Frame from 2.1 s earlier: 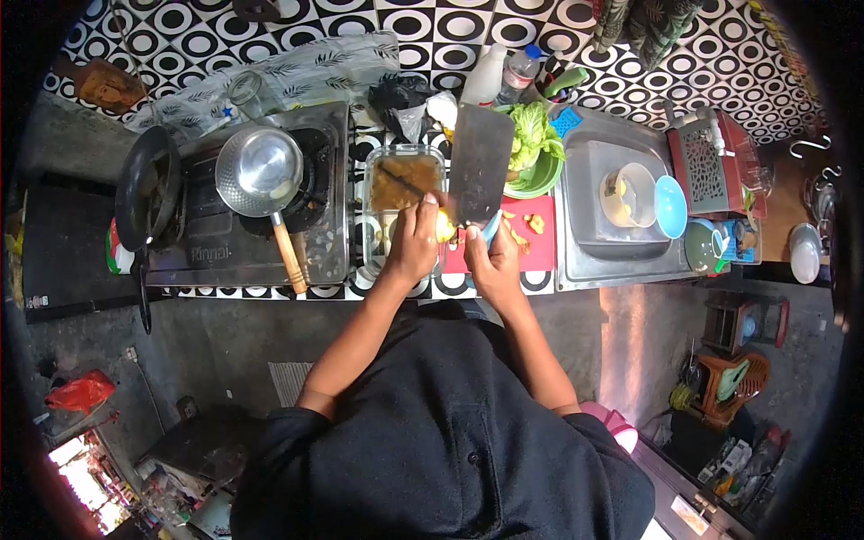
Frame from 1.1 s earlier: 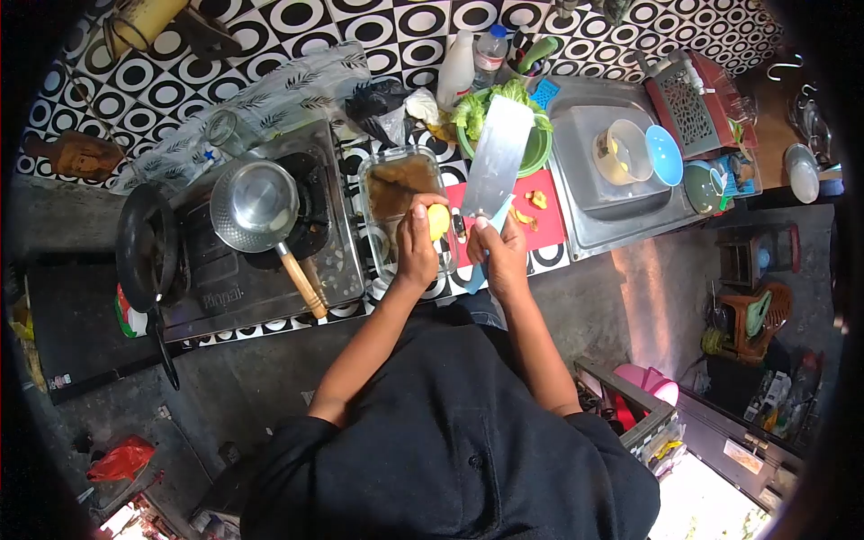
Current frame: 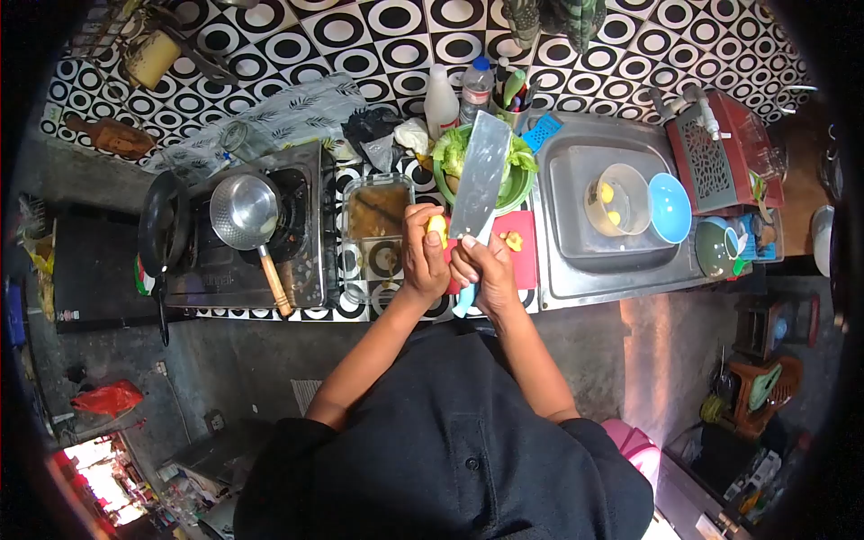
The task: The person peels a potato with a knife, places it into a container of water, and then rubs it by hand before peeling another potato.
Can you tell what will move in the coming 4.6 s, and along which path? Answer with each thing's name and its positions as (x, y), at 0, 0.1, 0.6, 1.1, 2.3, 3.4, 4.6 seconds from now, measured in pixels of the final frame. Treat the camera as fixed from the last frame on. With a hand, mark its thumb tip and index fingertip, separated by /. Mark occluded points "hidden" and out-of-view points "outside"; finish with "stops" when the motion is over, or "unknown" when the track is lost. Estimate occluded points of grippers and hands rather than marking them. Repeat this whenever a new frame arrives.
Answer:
cleaver with light blue handle: (478, 192) (489, 187) (474, 154) (419, 193) (443, 227) (441, 230) (428, 214)
peeled yellow potato: (436, 229) (441, 229) (449, 223) (399, 259) (363, 293) (395, 249) (408, 258)
left hand: (431, 232)/(436, 209) (435, 230)/(440, 208) (454, 232)/(448, 210) (396, 267)/(399, 244) (342, 285)/(366, 269) (373, 235)/(395, 226) (400, 245)/(410, 241)
right hand: (467, 236)/(463, 237) (476, 234)/(472, 230) (460, 228)/(468, 196) (411, 268)/(419, 233) (450, 273)/(456, 259) (460, 273)/(464, 261) (451, 255)/(450, 229)

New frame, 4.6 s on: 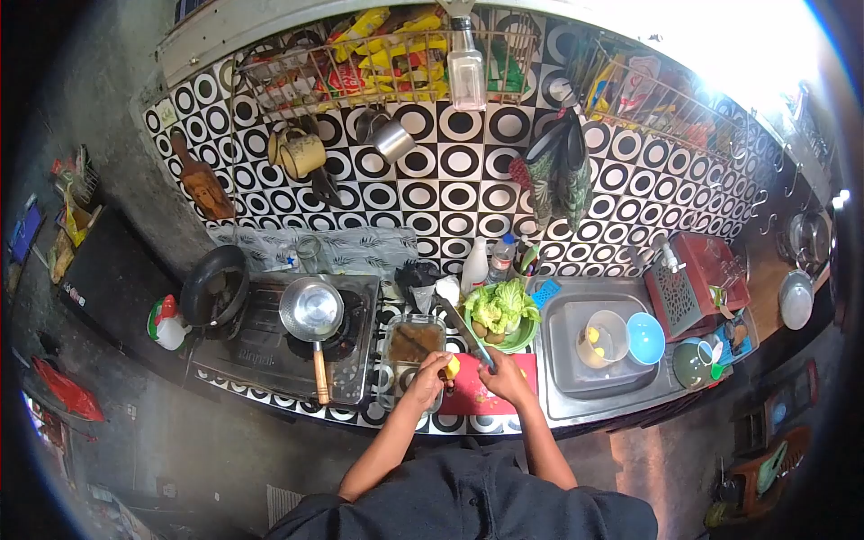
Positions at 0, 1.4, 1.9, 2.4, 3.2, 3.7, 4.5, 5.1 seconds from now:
cleaver with light blue handle: (468, 337) (544, 291) (571, 301) (560, 314) (541, 311) (538, 313) (534, 316) (521, 318)
peeled yellow potato: (451, 366) (517, 318) (539, 317) (528, 336) (524, 348) (525, 353) (523, 346) (508, 342)
left hand: (448, 356)/(453, 355) (526, 336)/(519, 300) (545, 338)/(543, 299) (532, 353)/(526, 321) (525, 359)/(518, 331) (526, 361)/(523, 338) (526, 357)/(520, 331) (513, 360)/(509, 328)
right hand: (482, 367)/(482, 350) (547, 333)/(540, 324) (576, 342)/(566, 333) (568, 350)/(556, 351) (545, 348)/(540, 345) (545, 347)/(538, 341) (542, 347)/(536, 341) (538, 349)/(531, 335)

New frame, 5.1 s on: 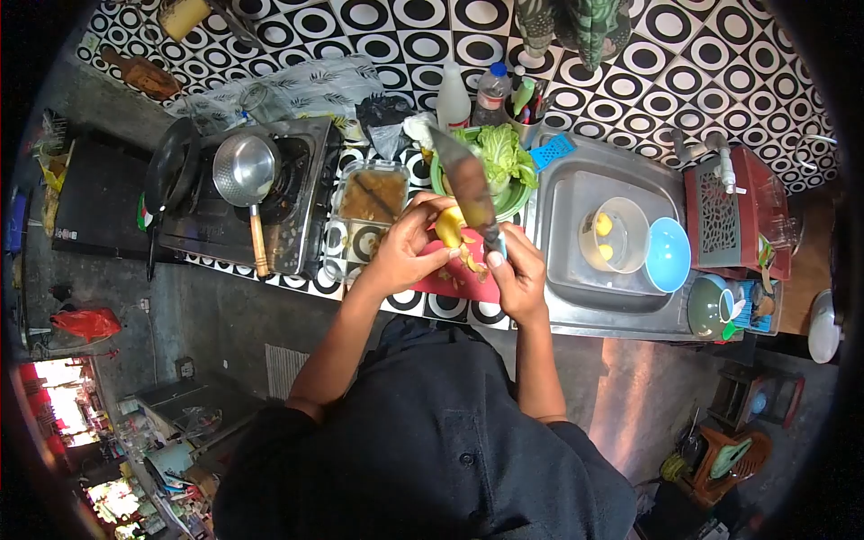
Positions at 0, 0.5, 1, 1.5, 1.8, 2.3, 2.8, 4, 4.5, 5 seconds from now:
cleaver with light blue handle: (471, 192) (400, 253) (399, 253) (405, 246) (402, 239) (440, 201) (444, 172) (448, 190) (365, 222) (320, 207)
peeled yellow potato: (450, 225) (446, 220) (443, 223) (445, 220) (450, 217) (424, 228) (421, 235) (417, 233) (396, 205) (336, 195)
left hand: (455, 255)/(454, 204) (441, 239)/(448, 198) (440, 246)/(444, 203) (446, 245)/(441, 201) (449, 243)/(446, 200) (433, 253)/(430, 208) (421, 255)/(417, 215) (419, 253)/(416, 211) (396, 229)/(389, 191) (335, 226)/(340, 187)
right hand: (491, 251)/(483, 223) (463, 288)/(443, 250) (462, 289)/(438, 252) (465, 285)/(445, 250) (463, 280)/(443, 244) (470, 258)/(462, 235) (468, 232)/(474, 193) (473, 244)/(472, 210) (407, 275)/(389, 241) (348, 260)/(327, 223)

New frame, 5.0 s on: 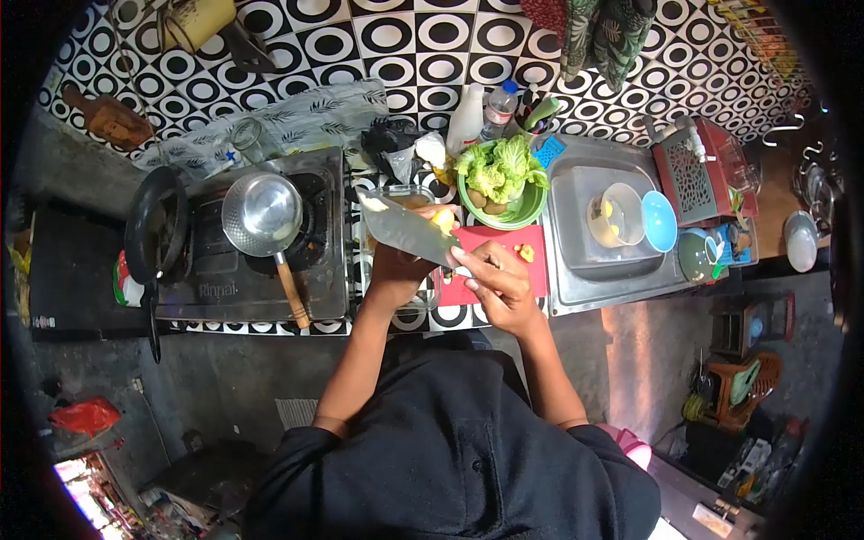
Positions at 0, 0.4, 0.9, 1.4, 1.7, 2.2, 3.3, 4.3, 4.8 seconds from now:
cleaver with light blue handle: (420, 236) (389, 243) (402, 218) (459, 254) (457, 249) (456, 255) (453, 248) stops
peeled yellow potato: (441, 221) (423, 228) (396, 247) (398, 263) (394, 265) (411, 262) (462, 270) (514, 299) (620, 231)
left hand: (451, 252)/(441, 213) (417, 252)/(417, 218) (390, 276)/(378, 233) (377, 284)/(385, 250) (380, 283)/(386, 250) (406, 279)/(411, 249) (490, 278)/(480, 256) (524, 297)/(523, 291) (577, 279)/(571, 275)
right hand: (466, 282)/(454, 249) (426, 294)/(413, 262) (431, 285)/(421, 253) (466, 285)/(469, 264) (458, 283)/(468, 265) (471, 281)/(477, 262) (504, 261)/(511, 256) (530, 305)/(531, 286) (642, 235)/(646, 226)

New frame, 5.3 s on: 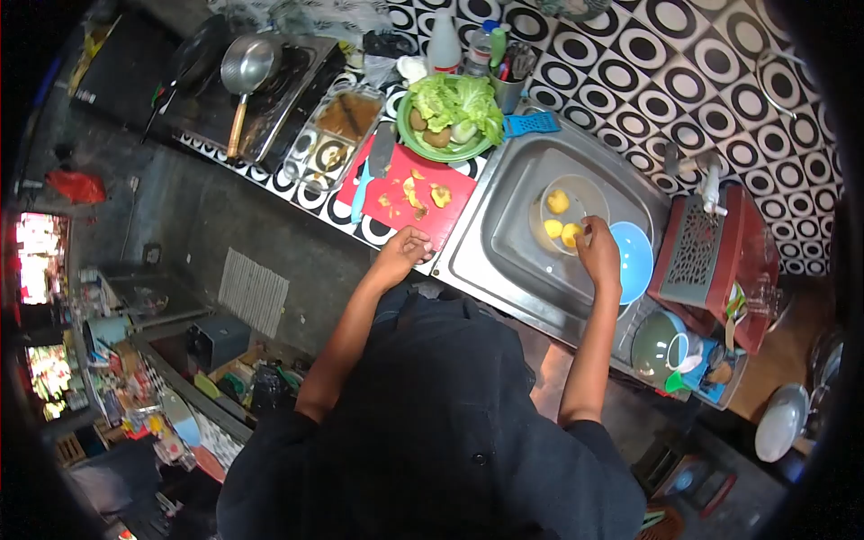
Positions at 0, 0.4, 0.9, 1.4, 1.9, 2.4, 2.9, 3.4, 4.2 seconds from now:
brown unpeeled potato: (436, 136) (436, 136) (436, 136) (436, 136) (432, 136) (431, 125) (353, 131) (342, 136) (367, 151)
left hand: (429, 246)/(428, 240) (412, 248)/(412, 246) (384, 198)/(386, 199) (351, 163)/(357, 164) (343, 152)/(349, 154) (328, 147)/(335, 149) (348, 131)/(366, 122) (336, 152)/(345, 122) (358, 165)/(362, 138)
right hand: (580, 237)/(587, 222) (570, 241)/(572, 228) (452, 161)/(453, 151) (436, 145)/(452, 136) (423, 134)/(450, 129) (424, 134)/(441, 121) (344, 151)/(353, 108) (339, 150)/(354, 118) (361, 158)/(374, 137)

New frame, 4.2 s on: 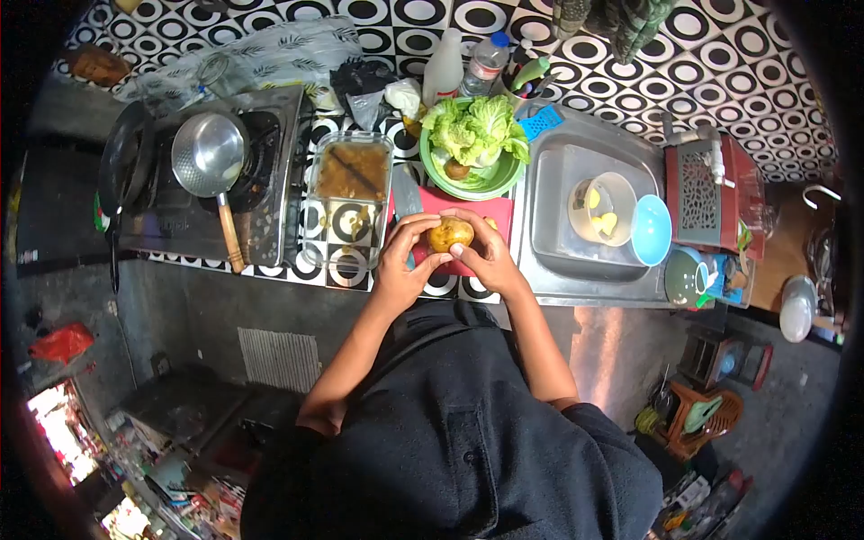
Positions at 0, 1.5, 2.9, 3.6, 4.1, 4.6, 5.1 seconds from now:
brown unpeeled potato: (450, 235) (348, 171) (346, 180) (346, 181) (346, 173) stops
left hand: (448, 255)/(440, 223) (337, 183)/(336, 171) (350, 191)/(336, 164) (343, 194)/(339, 159) (345, 182)/(338, 158) stops
right hand: (451, 248)/(445, 214) (346, 189)/(357, 151) (352, 190)/(356, 170) (353, 179)/(347, 165) (355, 216)/(343, 172) stops

